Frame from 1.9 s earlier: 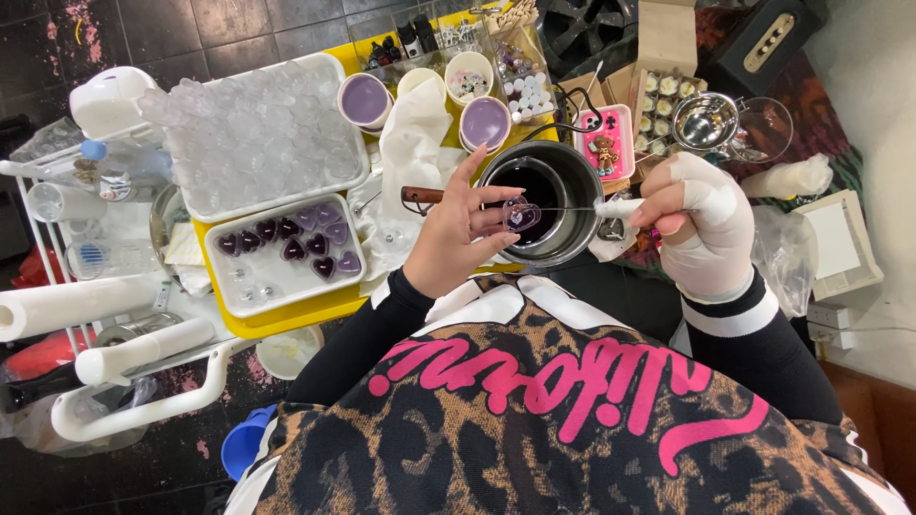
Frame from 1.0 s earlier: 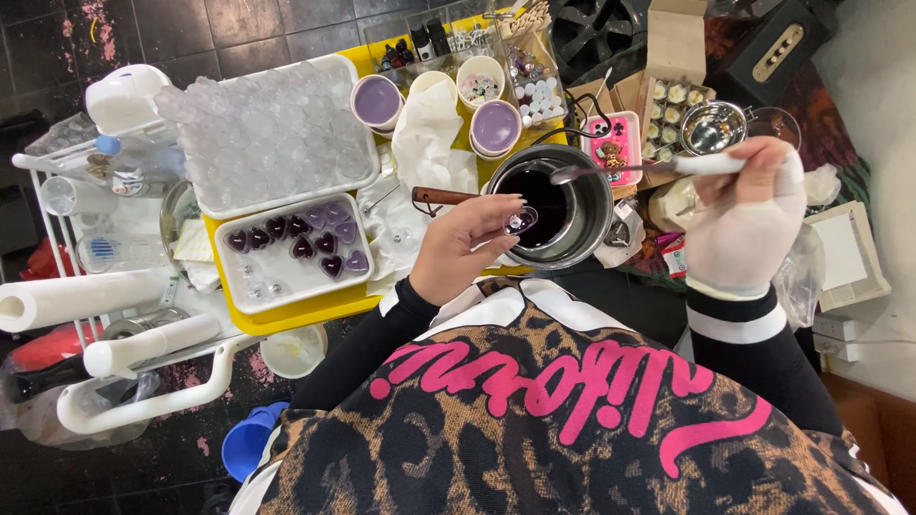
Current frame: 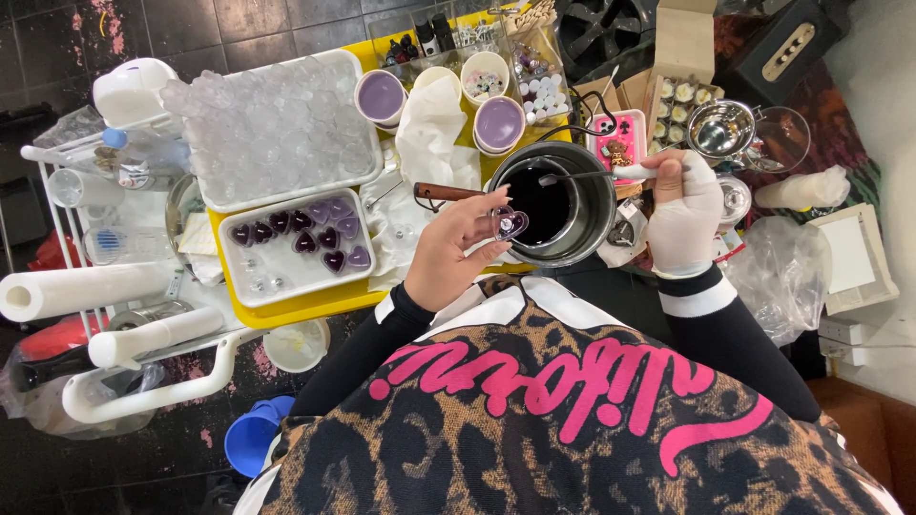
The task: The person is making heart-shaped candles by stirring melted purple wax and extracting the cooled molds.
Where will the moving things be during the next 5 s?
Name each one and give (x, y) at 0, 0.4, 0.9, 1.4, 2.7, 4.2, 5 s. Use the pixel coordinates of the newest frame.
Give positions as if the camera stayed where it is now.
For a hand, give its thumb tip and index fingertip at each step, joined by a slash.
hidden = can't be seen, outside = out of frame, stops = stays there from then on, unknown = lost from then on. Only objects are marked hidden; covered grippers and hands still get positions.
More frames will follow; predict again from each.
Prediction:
clear heart-shaped candle mold: (511, 223) (506, 224) (510, 223) (515, 217) (527, 210) (513, 206) (521, 207)
long metal spoon with white handle: (608, 175) (584, 182) (594, 182) (640, 160) (628, 181) (626, 164) (608, 187)
left hand: (503, 245)/(504, 193) (501, 249)/(500, 202) (509, 249)/(503, 201) (516, 244)/(508, 196) (525, 237)/(517, 185) stops
right hand: (665, 158)/(647, 164) (618, 150)/(601, 164) (651, 141)/(628, 159) (716, 117)/(687, 137) (725, 164)/(693, 176) (707, 117)/(677, 137) (684, 177)/(662, 185)

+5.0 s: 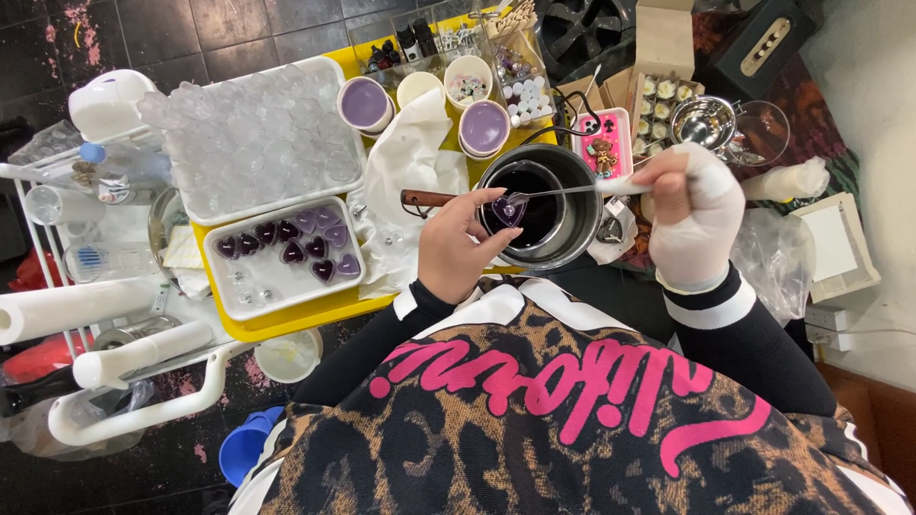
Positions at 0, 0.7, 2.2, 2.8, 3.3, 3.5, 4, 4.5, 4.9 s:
clear heart-shaped candle mold: (510, 209) (485, 218) (504, 209) (486, 210) (488, 211) (491, 211) (507, 208) (507, 210) (500, 208)
long metal spoon with white handle: (594, 187) (562, 185) (594, 190) (565, 183) (579, 181) (594, 174) (598, 167) (594, 185) (595, 179)
left hand: (513, 234)/(496, 191) (491, 242)/(474, 202) (509, 233)/(492, 191) (492, 236)/(473, 196) (493, 236)/(474, 197) (497, 235)/(479, 196) (513, 231)/(496, 190) (512, 233)/(495, 192) (506, 234)/(488, 193)
right hand: (667, 175)/(647, 183) (595, 145)/(578, 166) (671, 188)/(649, 190) (604, 150)/(586, 165) (637, 138)/(614, 158) (659, 132)/(636, 152) (678, 121)/(646, 142) (670, 164)/(647, 172) (662, 152)/(637, 167)

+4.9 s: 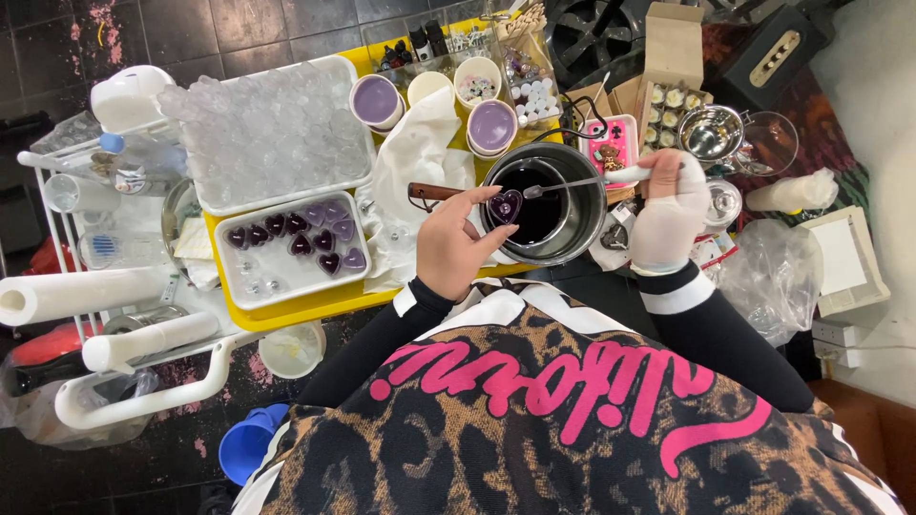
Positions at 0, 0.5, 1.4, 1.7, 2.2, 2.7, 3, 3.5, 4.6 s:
long metal spoon with white handle: (601, 179) (575, 187) (603, 188) (607, 199) (588, 176) (577, 186) (596, 176) (603, 171) (572, 181)
right hand: (669, 153)/(643, 168) (626, 147)/(603, 167) (675, 160)/(650, 174) (675, 194)/(655, 195) (634, 158)/(622, 165) (624, 147)/(601, 166) (660, 135)/(635, 153) (682, 132)/(650, 151) (612, 144)/(594, 163)

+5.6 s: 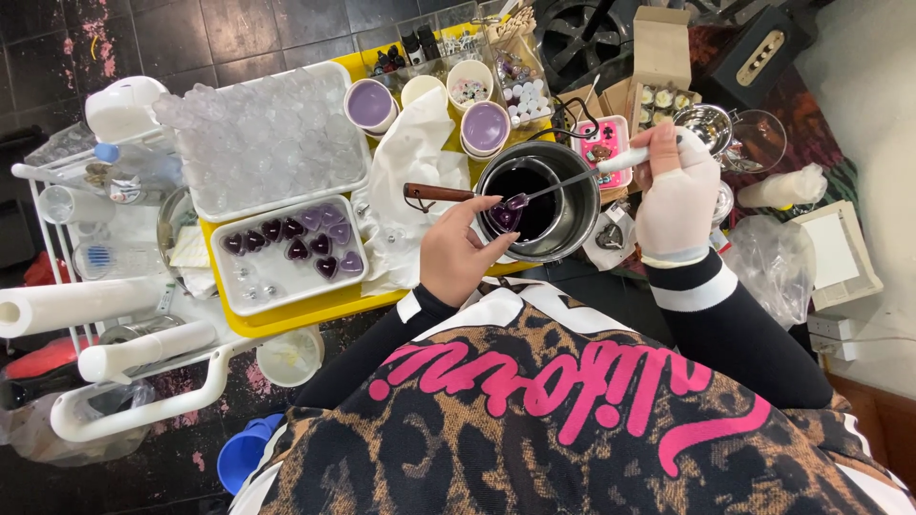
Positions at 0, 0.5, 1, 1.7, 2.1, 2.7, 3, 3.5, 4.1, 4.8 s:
clear heart-shaped candle mold: (505, 215) (505, 216) (498, 209) (494, 207) (501, 206) (512, 194) (517, 186) (515, 186) (431, 238) (370, 223)
long metal spoon with white handle: (595, 170) (587, 196) (585, 172) (595, 172) (611, 162) (597, 184) (612, 178) (597, 170) (553, 192) (573, 167)
left hand: (511, 238)/(494, 199) (512, 237)/(493, 198) (505, 234)/(485, 194) (501, 232)/(483, 192) (508, 230)/(490, 191) (520, 220)/(497, 179) (527, 211)/(504, 168) (523, 215)/(501, 172) (439, 265)/(419, 219) (379, 246)/(358, 210)
right hand: (668, 124)/(639, 146) (651, 186)/(636, 187) (627, 151)/(613, 160) (659, 130)/(633, 150) (690, 117)/(659, 138) (665, 186)/(651, 182) (690, 198)/(678, 180) (639, 130)/(619, 144) (579, 163)/(573, 159) (672, 146)/(682, 136)

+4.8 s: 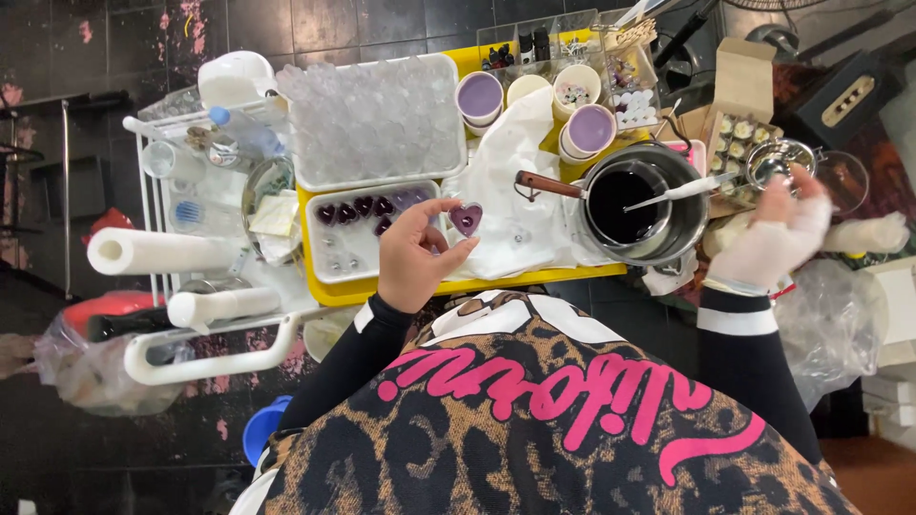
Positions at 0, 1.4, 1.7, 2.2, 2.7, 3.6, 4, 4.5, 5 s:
clear heart-shaped candle mold: (465, 219) (429, 196) (452, 197) (466, 204) (469, 204) (466, 208) (464, 209) (460, 202) (452, 199)
white paper towel: (515, 140) (512, 141) (497, 140) (507, 142) (494, 135) stops
left hand: (471, 242)/(455, 205) (434, 219)/(422, 183) (453, 218)/(444, 183) (465, 227)/(462, 189) (470, 225)/(464, 188) (468, 227)/(461, 191) (467, 228)/(459, 194) (462, 223)/(453, 188) (455, 221)/(443, 185)
right hand: (775, 180)/(787, 171) (491, 195)/(497, 187) (480, 213)/(493, 202) (492, 204)/(503, 197) (490, 206)/(496, 194) (484, 202)/(486, 183) (476, 208)/(486, 195) (483, 203)/(495, 192) (480, 211)/(476, 198)

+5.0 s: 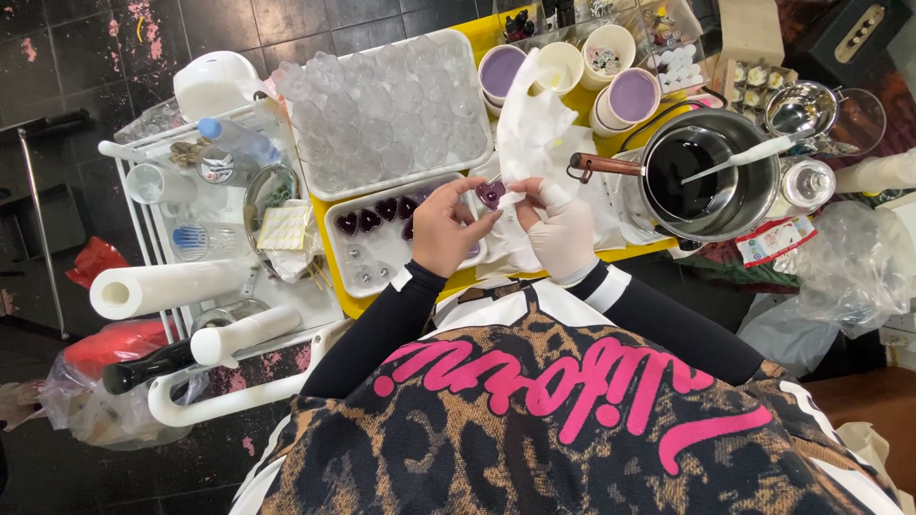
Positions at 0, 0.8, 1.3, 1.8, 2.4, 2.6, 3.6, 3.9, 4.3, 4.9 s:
clear heart-shaped candle mold: (490, 193) (452, 196) (377, 237) (402, 242) (401, 238) (384, 239) (402, 237) stops
white paper towel: (532, 126) (558, 124) (580, 104) (585, 108) (574, 116) stops
left hand: (494, 216)/(479, 180) (461, 218)/(440, 184) (392, 251)/(366, 226) (417, 254)/(393, 236) (416, 250)/(392, 232) (401, 251)/(376, 236) (415, 249)/(394, 229) (406, 251)/(392, 224) (400, 249)/(399, 224) (421, 246)/(394, 235)
right hand: (520, 202)/(514, 189) (537, 187)/(536, 160) (537, 164)/(562, 123) (545, 185)/(562, 140) (532, 216)/(551, 163) (534, 218)/(551, 165) (537, 223)/(551, 175) stops

